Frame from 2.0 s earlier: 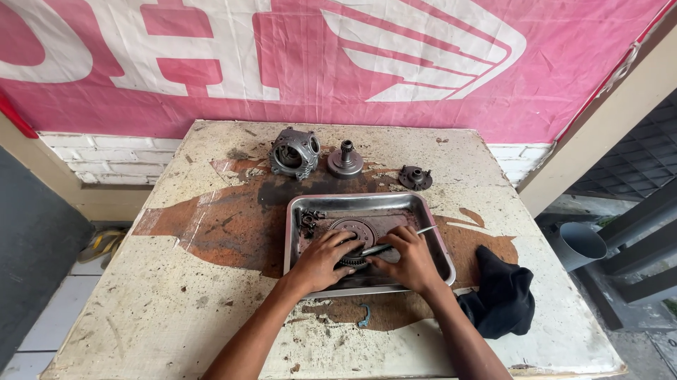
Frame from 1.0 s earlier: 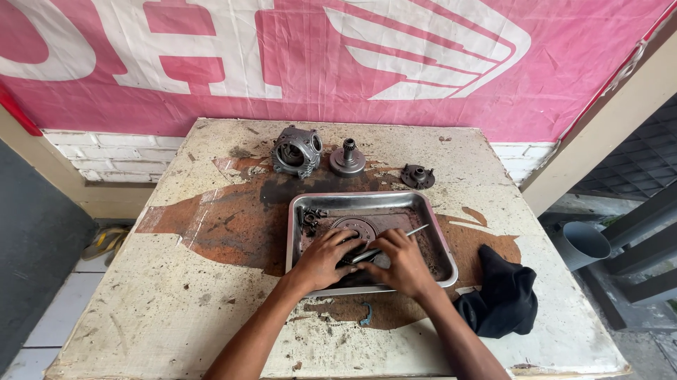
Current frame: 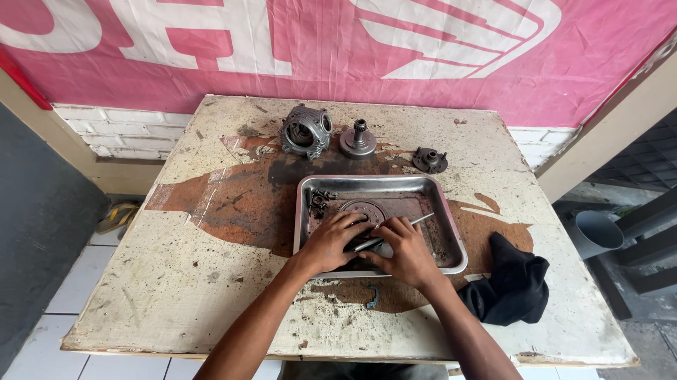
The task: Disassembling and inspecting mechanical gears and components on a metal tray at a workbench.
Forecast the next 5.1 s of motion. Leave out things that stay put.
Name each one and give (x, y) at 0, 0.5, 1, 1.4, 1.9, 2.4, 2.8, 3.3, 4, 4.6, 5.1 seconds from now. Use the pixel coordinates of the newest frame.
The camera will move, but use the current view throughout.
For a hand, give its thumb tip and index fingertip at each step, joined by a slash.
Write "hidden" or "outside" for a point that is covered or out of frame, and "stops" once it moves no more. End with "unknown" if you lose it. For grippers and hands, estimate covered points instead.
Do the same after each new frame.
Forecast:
slim dark-handled tool with metal shaft: (389, 234) (395, 230) (390, 234) (402, 228) (406, 227) (409, 225) (403, 227) (390, 232) (412, 225) stops
right hand: (362, 254)/(372, 238) (367, 250)/(378, 235) (363, 255)/(371, 239) (374, 246)/(383, 233) (378, 242)/(387, 229) (383, 241)/(393, 227) (377, 245)/(385, 231) (364, 251)/(371, 235) (386, 239)/(397, 226) (384, 238)/(395, 228) (381, 239)/(392, 227)

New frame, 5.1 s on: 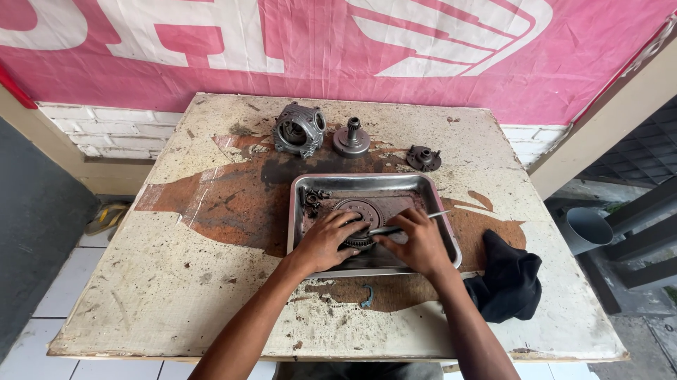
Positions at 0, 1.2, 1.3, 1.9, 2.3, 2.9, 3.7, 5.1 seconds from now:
slim dark-handled tool with metal shaft: (404, 224) (403, 225) (400, 227) (402, 225) (399, 225) (397, 229) (389, 230) (406, 224)
right hand: (376, 238)/(387, 226) (374, 240)/(386, 228) (373, 242)/(384, 230) (375, 240)/(386, 227) (373, 242)/(384, 231) (370, 245)/(380, 233) (360, 250)/(370, 236) (379, 237)/(391, 226)

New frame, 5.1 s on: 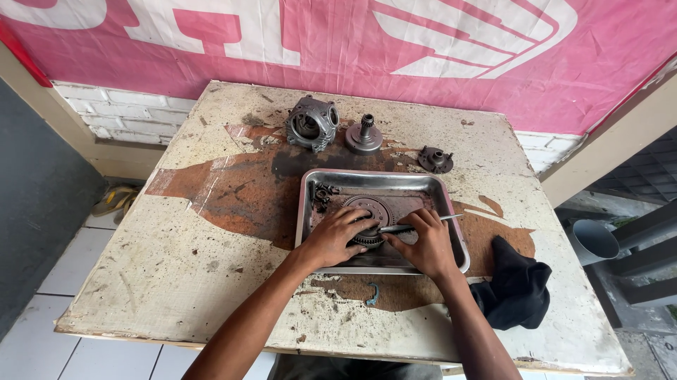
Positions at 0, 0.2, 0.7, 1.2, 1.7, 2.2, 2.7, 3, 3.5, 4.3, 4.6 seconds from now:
slim dark-handled tool with metal shaft: (416, 225) (396, 231) (399, 230) (400, 230) (402, 230) (412, 227) (406, 228) (398, 229) (393, 232) (409, 227) (404, 228)
right hand: (388, 236)/(401, 226) (366, 251)/(380, 237) (367, 249)/(381, 236) (369, 248)/(382, 236) (372, 248)/(385, 235) (383, 241)/(395, 230) (377, 244)/(391, 231) (369, 246)/(381, 234) (363, 249)/(376, 236) (381, 243)/(392, 230) (375, 245)/(388, 232)

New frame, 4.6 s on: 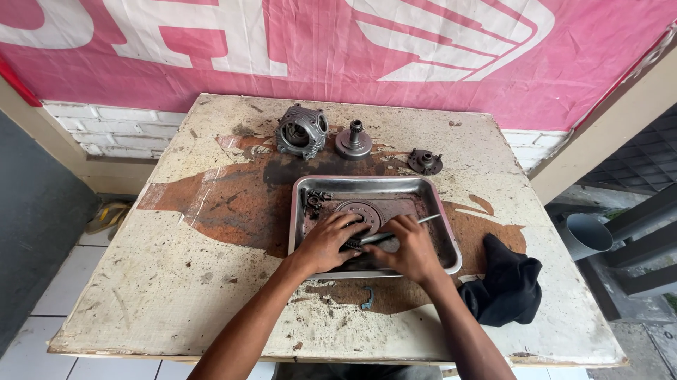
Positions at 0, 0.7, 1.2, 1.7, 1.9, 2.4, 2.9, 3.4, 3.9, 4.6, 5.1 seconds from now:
slim dark-handled tool with metal shaft: (396, 230) (403, 229) (409, 226) (403, 228) (396, 232) (400, 229) (405, 227) (409, 227) (398, 229) (405, 227) (404, 227)
right hand: (368, 248)/(380, 235) (375, 245)/(388, 232) (381, 241)/(395, 229) (375, 242)/(388, 230) (367, 250)/(378, 237) (372, 248)/(384, 236) (376, 243)/(388, 230) (381, 241)/(394, 230) (370, 247)/(382, 234) (378, 242)/(391, 230) (378, 242)/(390, 229)

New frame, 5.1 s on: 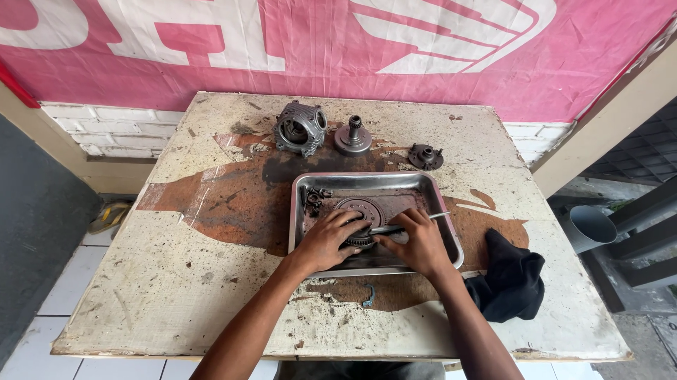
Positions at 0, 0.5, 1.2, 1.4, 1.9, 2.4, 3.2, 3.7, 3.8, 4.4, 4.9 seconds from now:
slim dark-handled tool with metal shaft: (405, 224) (402, 225) (399, 225) (379, 234) (384, 233) (387, 230) (404, 224) stops
right hand: (378, 239)/(390, 226) (375, 240)/(386, 228) (369, 244)/(379, 231) (349, 255)/(361, 240) (355, 253)/(367, 238) (358, 249)/(368, 236) (377, 239)/(389, 224) (373, 243)/(384, 228) (379, 239)/(391, 226) (369, 246)/(379, 232) (373, 243)/(385, 229)

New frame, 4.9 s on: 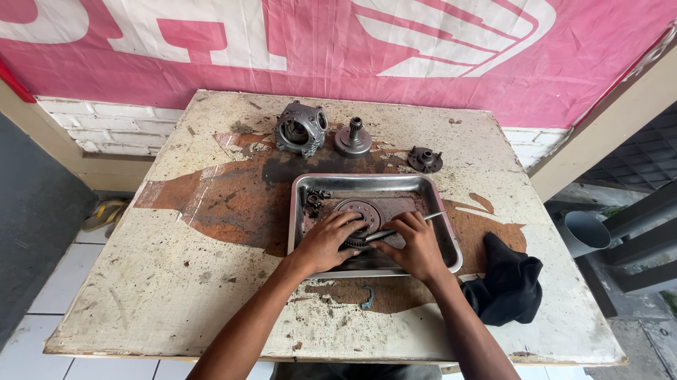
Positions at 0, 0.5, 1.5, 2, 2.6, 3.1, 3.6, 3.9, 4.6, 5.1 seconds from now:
right hand: (373, 244)/(384, 231) (374, 241)/(384, 226) (365, 246)/(373, 232) (360, 248)/(368, 237) (370, 241)/(380, 229) (363, 243)/(373, 231) (368, 241)/(376, 228) (362, 242)/(372, 230) (363, 243)/(374, 231) (366, 240)/(377, 228)

